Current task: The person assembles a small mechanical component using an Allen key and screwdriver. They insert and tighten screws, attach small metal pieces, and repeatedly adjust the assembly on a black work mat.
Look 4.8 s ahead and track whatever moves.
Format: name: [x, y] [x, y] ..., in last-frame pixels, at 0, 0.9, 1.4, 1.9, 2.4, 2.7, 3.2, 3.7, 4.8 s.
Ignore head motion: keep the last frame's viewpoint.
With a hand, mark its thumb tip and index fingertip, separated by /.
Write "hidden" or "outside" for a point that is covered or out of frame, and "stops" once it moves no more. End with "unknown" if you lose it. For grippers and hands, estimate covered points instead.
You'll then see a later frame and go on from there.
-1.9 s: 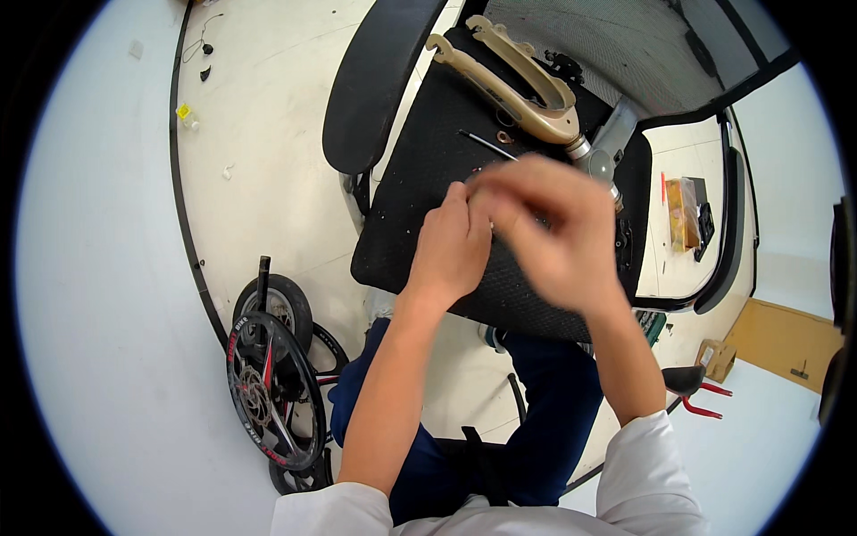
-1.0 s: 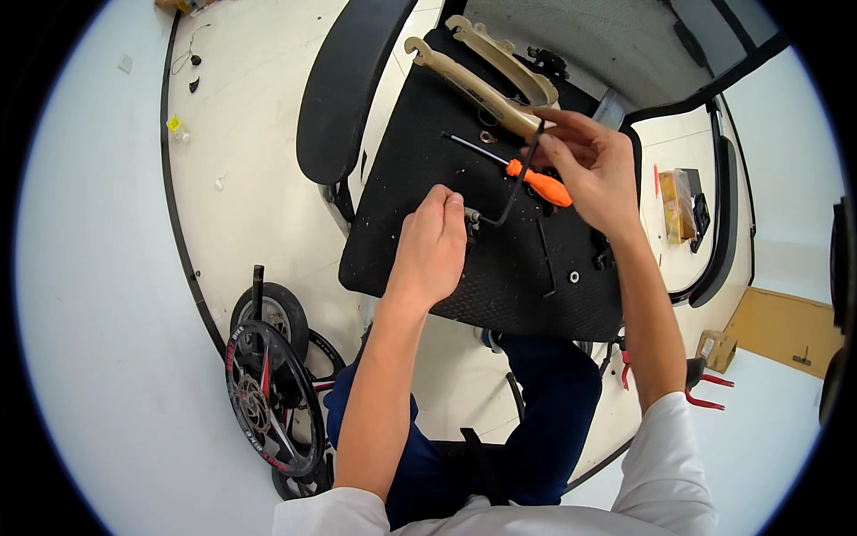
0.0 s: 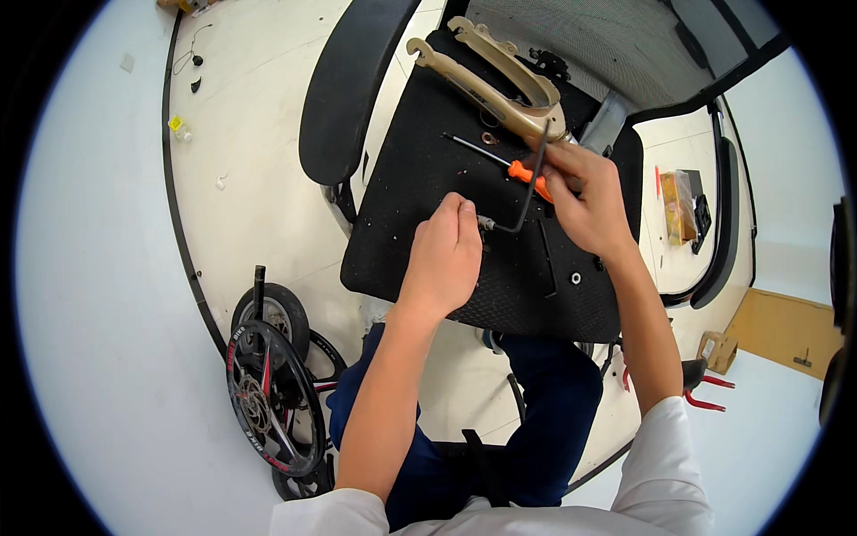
large black Allen key: [534, 181] [514, 249] [546, 175] [479, 315] [548, 206] [536, 188] [544, 201] [513, 268] hidden
left hand: [467, 201]/[469, 224] [457, 200]/[459, 220] [473, 205]/[475, 222] [467, 202]/[470, 217] [465, 203]/[474, 225] [468, 197]/[471, 213] [477, 210]/[473, 221] [474, 205]/[472, 221] [461, 201]/[455, 214]
right hand: [544, 180]/[534, 159] [520, 284]/[516, 270] [531, 165]/[506, 142] [463, 341]/[464, 264] [567, 187]/[551, 168] [557, 132]/[541, 112] [540, 115]/[534, 82] [495, 361]/[502, 351] [465, 271]/[471, 257]

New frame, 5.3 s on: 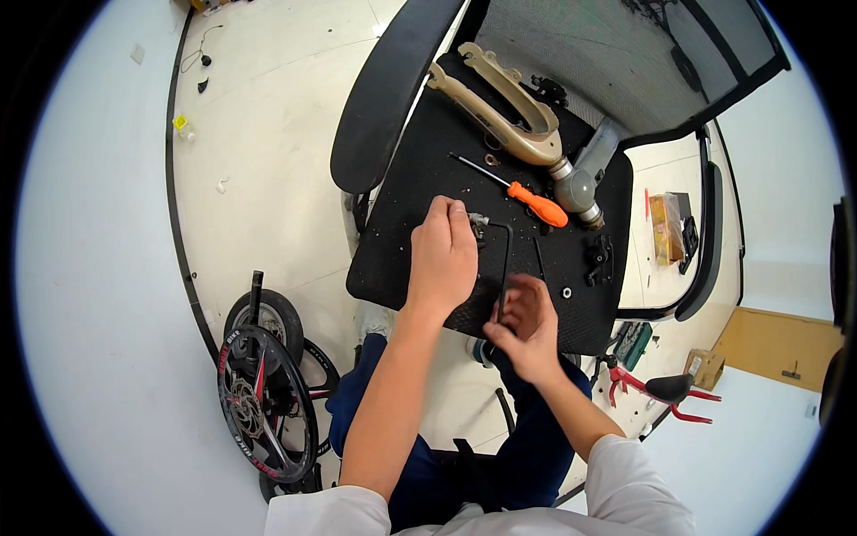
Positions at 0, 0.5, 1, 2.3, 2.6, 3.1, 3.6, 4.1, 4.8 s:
large black Allen key: [506, 265] [549, 193] [505, 238] hidden hidden hidden hidden [527, 248] [485, 243]
black brake caliper: [475, 233] [492, 247] [468, 227] [433, 237] [437, 239] [431, 237] [431, 235] [429, 227] [425, 204]
silver bolt with washers: [479, 220] [498, 235] [476, 215] [496, 207] [494, 205] stops
silver bolt with washers: hidden hidden hidden hidden hidden hidden [420, 281] [439, 259] [468, 243]
left hand: [459, 204]/[462, 222] [482, 215]/[481, 227] [449, 197]/[457, 216] [420, 196]/[429, 220] [422, 199]/[428, 222] [418, 198]/[427, 222] [420, 192]/[437, 212] [422, 184]/[433, 187] [462, 176]/[434, 190]
right hand: [488, 327]/[503, 283] [549, 148]/[537, 138] [489, 271]/[498, 235] [502, 224]/[508, 205] [495, 217]/[503, 201] [493, 219]/[498, 205] [485, 221]/[490, 202] [516, 213]/[500, 219] [495, 243]/[489, 269]

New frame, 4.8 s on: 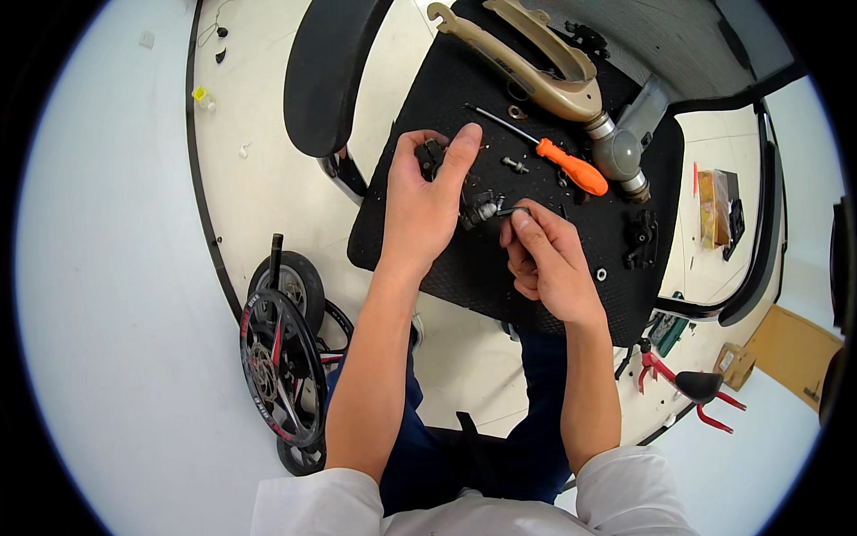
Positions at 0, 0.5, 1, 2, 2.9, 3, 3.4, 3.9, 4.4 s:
large black Allen key: [506, 212] [497, 219] [482, 225] [477, 224] [477, 235] [481, 227] [478, 217] [494, 230] [500, 225]
black brake caliper: [434, 163] [432, 166] [448, 181] [433, 200] [427, 207] [429, 202] [423, 181] [438, 193] [444, 194]
silver bolt with washers: [486, 210] [474, 226] [463, 228] [453, 235] [447, 240] [447, 237] [447, 229] [464, 231] [470, 232]
left hand: [475, 130]/[449, 147] [476, 133]/[466, 150] [446, 137]/[448, 153] [421, 146]/[433, 165] [436, 148]/[427, 171] [431, 151]/[422, 172] [417, 151]/[415, 168] [441, 146]/[434, 164] [446, 144]/[440, 164]
right hand: [518, 213]/[510, 244] [508, 219]/[504, 251] [487, 223]/[493, 256] [471, 235]/[480, 245] [484, 243]/[491, 250] [482, 238]/[488, 250] [477, 225]/[483, 261] [506, 232]/[508, 271] [511, 228]/[514, 265]

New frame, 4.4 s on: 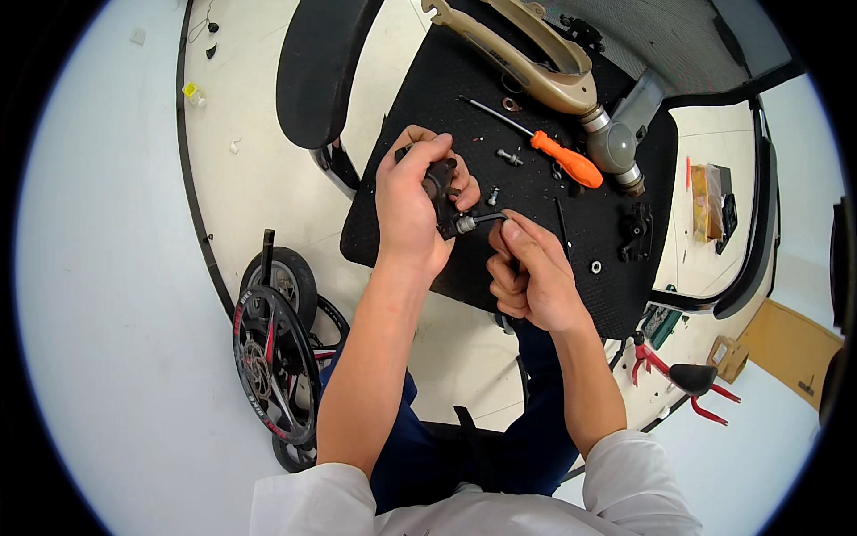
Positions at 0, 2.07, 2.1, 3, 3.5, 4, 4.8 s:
large black Allen key: [495, 217] [493, 228] [494, 228] hidden hidden [474, 247] [505, 307]
black brake caliper: [439, 186] [425, 196] [426, 197] [462, 235] [445, 230] [436, 213] [484, 264]
silver bolt with washers: [466, 224] [468, 234] [469, 235] hidden hidden [461, 250] [476, 298]
left hand: [441, 135]/[435, 156] [458, 165]/[443, 181] [461, 170]/[445, 184] [491, 213]/[475, 221] [471, 203]/[458, 213] [447, 168]/[433, 182] [517, 219]/[516, 232]
right hand: [507, 220]/[510, 257] [511, 221]/[517, 270] [510, 220]/[517, 270] [494, 222]/[516, 269] [489, 225]/[511, 273] [478, 254]/[493, 283] [508, 312]/[513, 293]

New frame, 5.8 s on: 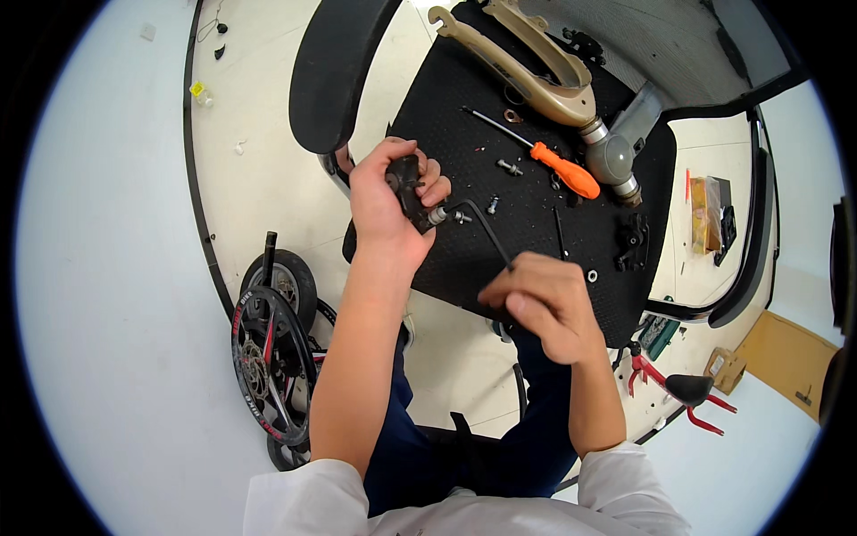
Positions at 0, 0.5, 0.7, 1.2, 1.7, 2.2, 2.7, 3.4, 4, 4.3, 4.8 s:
large black Allen key: [490, 233] [515, 287] [518, 234] [523, 223] [527, 212] [514, 223] [533, 251] [522, 246] [535, 267] [548, 269] [541, 265]
black brake caliper: [407, 189] [467, 204] [435, 192] [479, 213] [471, 212] [435, 194] [451, 202] [472, 212] stops
silver bolt with washers: [438, 214] [486, 232] [464, 218] [495, 242] [491, 246] [465, 222] [477, 230] [485, 246] [488, 245] [489, 251] [483, 245]
left hand: [413, 143]/[409, 162] [467, 159]/[464, 176] [433, 145]/[427, 163] [478, 161]/[476, 181] [481, 162]/[476, 178] [437, 148]/[438, 172] [445, 157]/[451, 181] [476, 160]/[474, 179] [475, 167]/[477, 196] [480, 169]/[482, 199] [470, 163]/[471, 190]
right hand: [513, 298]/[494, 282] [525, 287]/[497, 245] [536, 251]/[503, 238] [524, 268]/[500, 220] [549, 223]/[518, 190] [535, 247]/[505, 229] [536, 260]/[501, 249] [497, 256]/[500, 246] [486, 259]/[493, 233] [492, 260]/[494, 238] [499, 255]/[500, 243]

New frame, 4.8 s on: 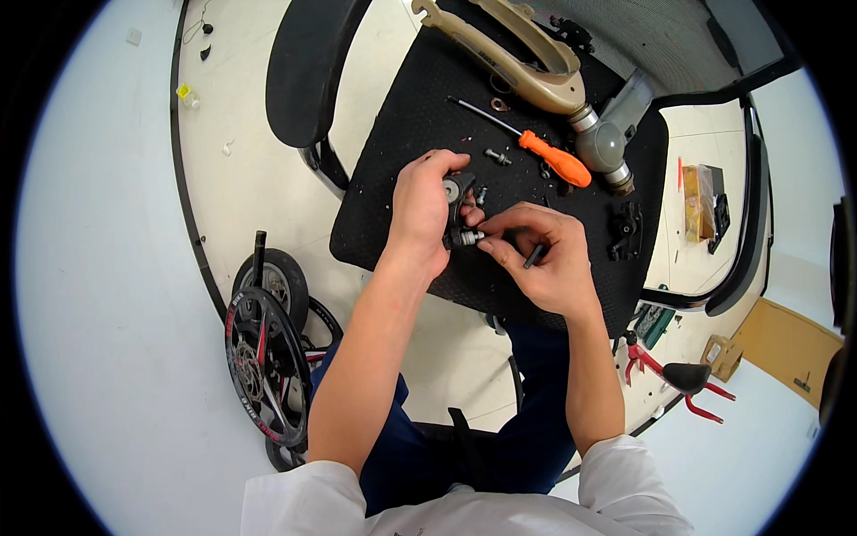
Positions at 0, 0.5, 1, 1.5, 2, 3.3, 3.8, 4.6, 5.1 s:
large black Allen key: [533, 256] [531, 250] [521, 241] [527, 240] [527, 241] [521, 246] [527, 241] [536, 216] [564, 205]
black brake caliper: [457, 202] [454, 198] [448, 194] [449, 195] [449, 194] [415, 184] [426, 182] [475, 152] [505, 142]
silver bolt with washers: [473, 237] [467, 234] [461, 230] [463, 232] [463, 233] [494, 241] [504, 227] [520, 196] [520, 196]
left hand: [458, 153]/[459, 181] [454, 146]/[454, 170] [448, 143]/[447, 167] [449, 142]/[448, 167] [449, 144]/[447, 169] [417, 133]/[416, 156] [418, 128]/[423, 146] [418, 116]/[460, 122] [456, 114]/[482, 120]
right hand: [489, 247]/[490, 234] [481, 243]/[483, 227] [473, 240]/[476, 225] [475, 241]/[480, 227] [476, 245]/[481, 228] [495, 249]/[497, 234] [500, 239]/[506, 216] [498, 192]/[517, 170] [525, 176]/[535, 160]

